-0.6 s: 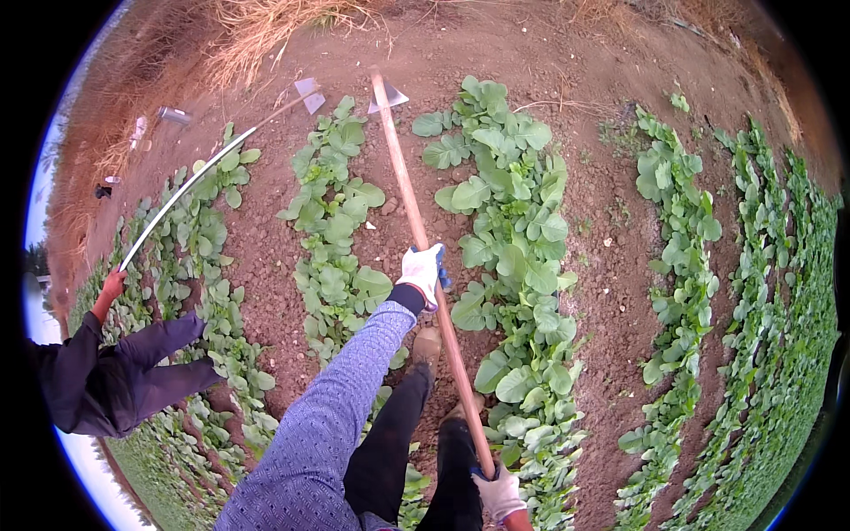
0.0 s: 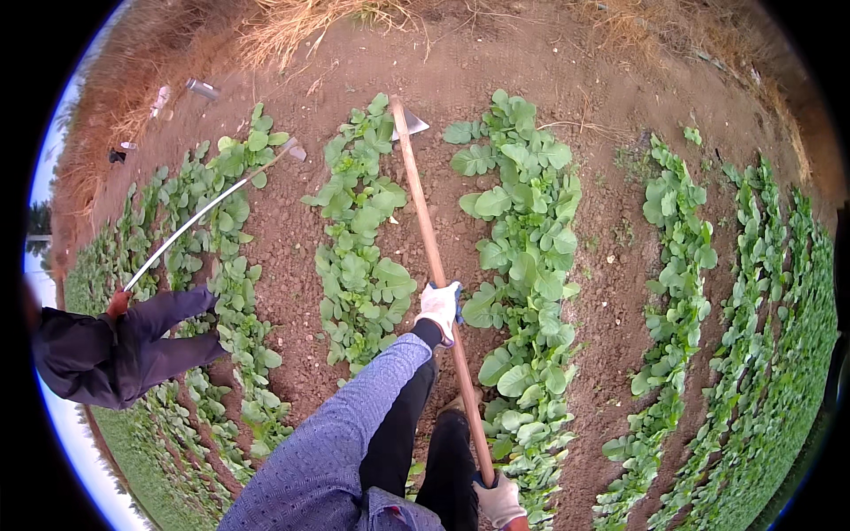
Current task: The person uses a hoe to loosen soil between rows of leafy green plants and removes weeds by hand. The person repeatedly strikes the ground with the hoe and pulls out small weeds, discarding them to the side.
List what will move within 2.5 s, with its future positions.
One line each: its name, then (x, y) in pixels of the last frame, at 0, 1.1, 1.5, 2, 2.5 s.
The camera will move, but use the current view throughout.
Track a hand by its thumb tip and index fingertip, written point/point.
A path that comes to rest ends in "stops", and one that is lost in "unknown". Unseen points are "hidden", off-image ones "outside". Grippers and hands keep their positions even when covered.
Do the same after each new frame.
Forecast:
wooden-handled hoe: (438, 276) (498, 300) (583, 359) (629, 343) (756, 192)
left hand: (454, 278)/(447, 286) (507, 329)/(498, 336) (588, 367)/(577, 373) (473, 399)/(468, 401) (292, 395)/(292, 398)
right hand: (473, 478)/(488, 473) (466, 501)/(474, 497) (499, 504)/(501, 503) (597, 494)/(609, 487) (825, 317)/(833, 306)

